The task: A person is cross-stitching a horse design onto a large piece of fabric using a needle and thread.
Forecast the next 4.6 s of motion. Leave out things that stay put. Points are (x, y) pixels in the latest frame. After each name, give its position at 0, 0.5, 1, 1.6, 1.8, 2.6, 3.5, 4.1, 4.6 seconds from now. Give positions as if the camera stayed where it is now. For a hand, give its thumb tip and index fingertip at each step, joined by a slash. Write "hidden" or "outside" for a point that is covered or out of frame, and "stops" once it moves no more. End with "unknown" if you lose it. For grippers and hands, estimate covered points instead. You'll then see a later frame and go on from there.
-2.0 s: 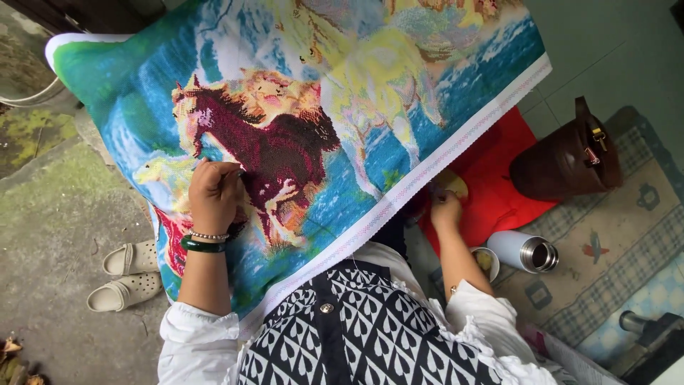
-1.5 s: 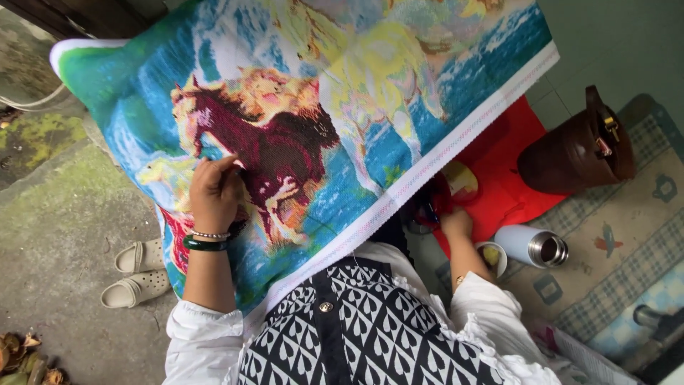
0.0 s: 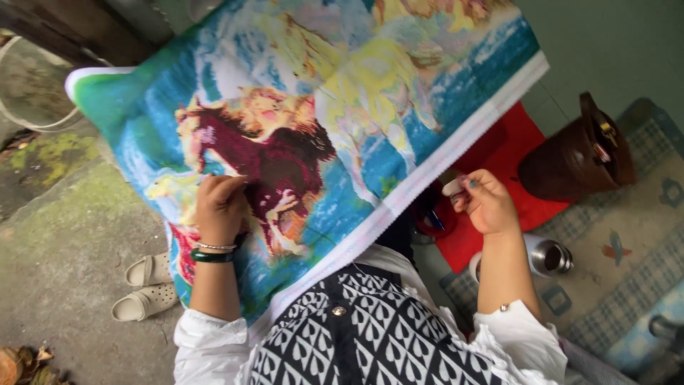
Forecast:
dark embroidery thread: (329, 237) (316, 234) (300, 231) (232, 205) (234, 222) (247, 209) (242, 207) (279, 206) (257, 204)
sewing needle: hidden hidden hidden (232, 203) (234, 219) (227, 210) hidden hidden hidden
left hand: (240, 186)/(243, 181) (227, 187)/(230, 175) (256, 213)/(255, 198) (235, 209)/(231, 200) (240, 229)/(239, 218) (231, 215)/(231, 209) (186, 233)/(198, 231) (270, 215)/(282, 215) (123, 305)/(140, 308)
right hand: (465, 182)/(465, 181) (335, 163)/(337, 127) (301, 187)/(295, 184) (224, 197)/(222, 198) (224, 201)/(220, 205) (269, 207)/(270, 209) (286, 176)/(287, 182) (276, 195)/(275, 202) (371, 124)/(368, 130)

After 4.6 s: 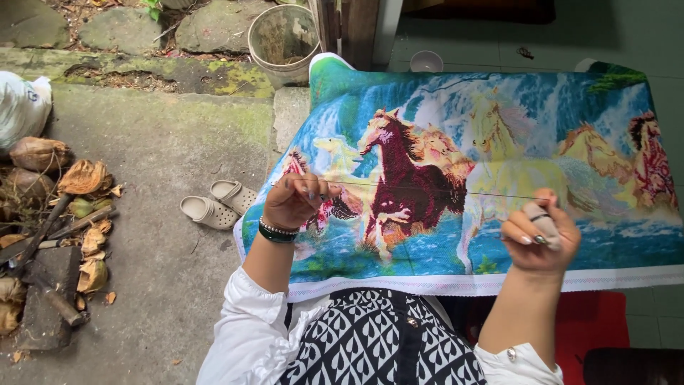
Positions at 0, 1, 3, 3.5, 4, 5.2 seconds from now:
dark embroidery thread: (433, 189) (455, 200) (477, 223) (485, 227) (417, 250) (372, 212)
left hand: (295, 184)/(305, 194) (325, 171)/(328, 165) (280, 177)/(282, 168) (245, 171)/(246, 170) (19, 217)/(17, 230) (370, 214)/(372, 210)
right hand: (550, 200)/(549, 201) (585, 210)/(585, 206) unknown

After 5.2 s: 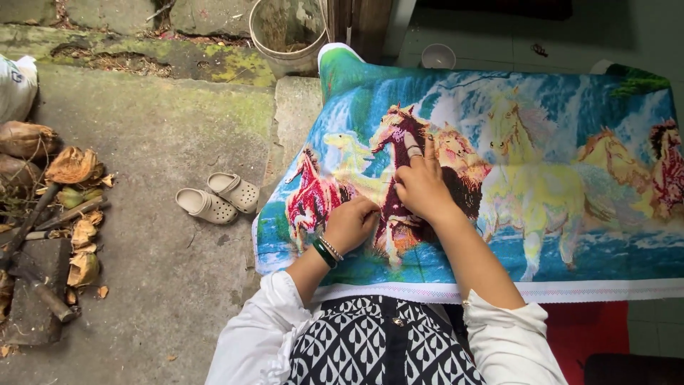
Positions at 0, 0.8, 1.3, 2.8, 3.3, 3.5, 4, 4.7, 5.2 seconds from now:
dark embroidery thread: (381, 214) (393, 193) (379, 201) (408, 196) (404, 196) (415, 202) (439, 265) (483, 249) (490, 248)
sewing needle: hidden hidden hidden hidden (403, 178) (390, 169) (396, 181) (404, 198) (416, 209)
left hand: (378, 216)/(380, 212) (384, 188)/(388, 191) (368, 176)/(371, 176) (395, 194)/(398, 192) (393, 174)/(400, 177) (374, 162)/(387, 164) (409, 188)/(426, 185) (401, 197)/(403, 195) (407, 212)/(414, 212)
right hand: (400, 187)/(401, 182) (397, 196)/(399, 192) (410, 216)/(409, 212) (416, 195)/(412, 194) (406, 218)/(395, 212) (452, 237)/(442, 235) (488, 209)/(494, 178) (406, 198)/(403, 190) (419, 206)/(418, 204)

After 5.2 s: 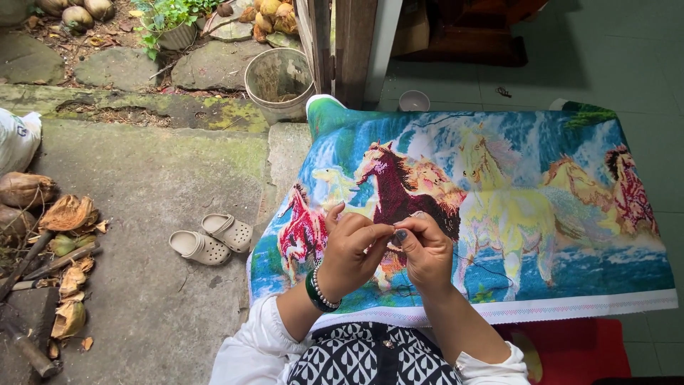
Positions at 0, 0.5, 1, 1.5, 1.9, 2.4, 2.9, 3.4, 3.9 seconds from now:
dark embroidery thread: (465, 263) (477, 265) stops
sewing needle: (394, 230) (406, 238) (408, 245) (400, 246) (399, 248) (397, 247) (396, 246) (396, 244) (402, 239)
left hand: (387, 233)/(393, 233) (394, 240)/(401, 239) (399, 248)/(405, 247) (399, 253)/(409, 254) (398, 252)/(410, 254) (399, 252)/(407, 254) (398, 251)/(407, 253) (398, 250)/(408, 252) (393, 243)/(400, 241)
right hand: (399, 229)/(398, 227) (417, 231)/(416, 234) (421, 241)/(418, 245) (422, 248)/(417, 252) (424, 249)/(419, 253) (420, 248)/(416, 251) (418, 247)/(414, 251) (420, 246)/(414, 249) (415, 241)/(408, 236)

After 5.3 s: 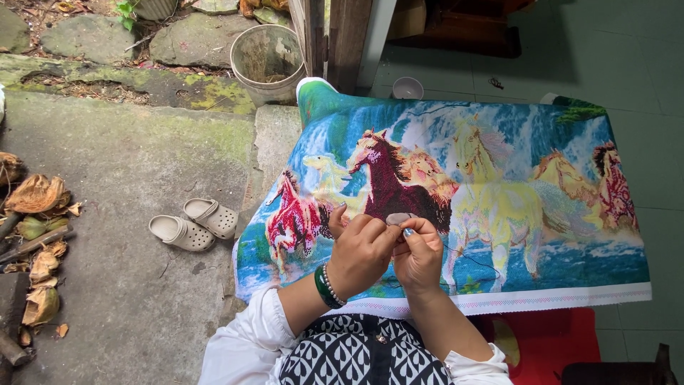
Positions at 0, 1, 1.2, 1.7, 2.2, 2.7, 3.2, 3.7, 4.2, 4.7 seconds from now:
dark embroidery thread: (470, 258) (469, 259) (468, 259) (468, 259) (467, 259) (466, 259) (411, 226) (491, 222) (416, 250) (397, 228)
sewing needle: (402, 228) (397, 222) (396, 223) (394, 220) (395, 222) (389, 220) (385, 217) (367, 200) (380, 202) (396, 208)
left hand: (391, 235)/(397, 232) (388, 231)/(393, 224) (388, 231)/(393, 225) (387, 230)/(392, 224) (386, 231)/(391, 227) (380, 226)/(387, 226) (372, 220)/(381, 222) (346, 202)/(362, 205) (367, 201)/(374, 207) (395, 222)/(399, 222)
right hand: (406, 231)/(404, 227) (405, 230)/(400, 222) (403, 229)/(400, 223) (404, 229)/(399, 220) (398, 227)/(399, 221) (411, 215)/(393, 211) (445, 208)/(443, 209) (667, 260)/(663, 253) (443, 203)/(437, 192) (402, 196)/(395, 192)

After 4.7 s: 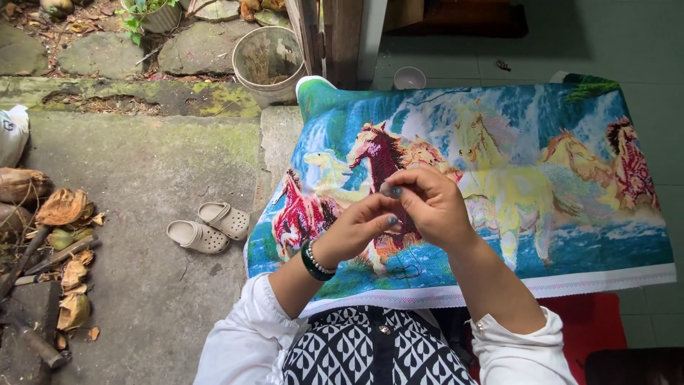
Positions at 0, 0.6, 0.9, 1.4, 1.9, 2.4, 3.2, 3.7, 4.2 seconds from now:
dark embroidery thread: (395, 219) (366, 186) (373, 191) (394, 208) (404, 223) (459, 199) (473, 183) (446, 165) (471, 195)
sewing needle: (393, 199) (462, 161) (418, 166) (392, 181) (472, 156) (521, 157) hidden hidden hidden
left hand: (393, 213)/(398, 213) (262, 193)/(271, 197) (339, 201)/(336, 189) (393, 203)/(392, 206) (345, 289)/(343, 290) (343, 217)/(351, 197) (295, 209)/(305, 213) (204, 179)/(209, 182) (285, 184)/(296, 177)
right hand: (398, 186)/(391, 183) (468, 156)/(467, 154) (420, 166)/(420, 164) (396, 178)/(395, 174) (476, 147)/(478, 147) (528, 147)/(528, 147) unknown

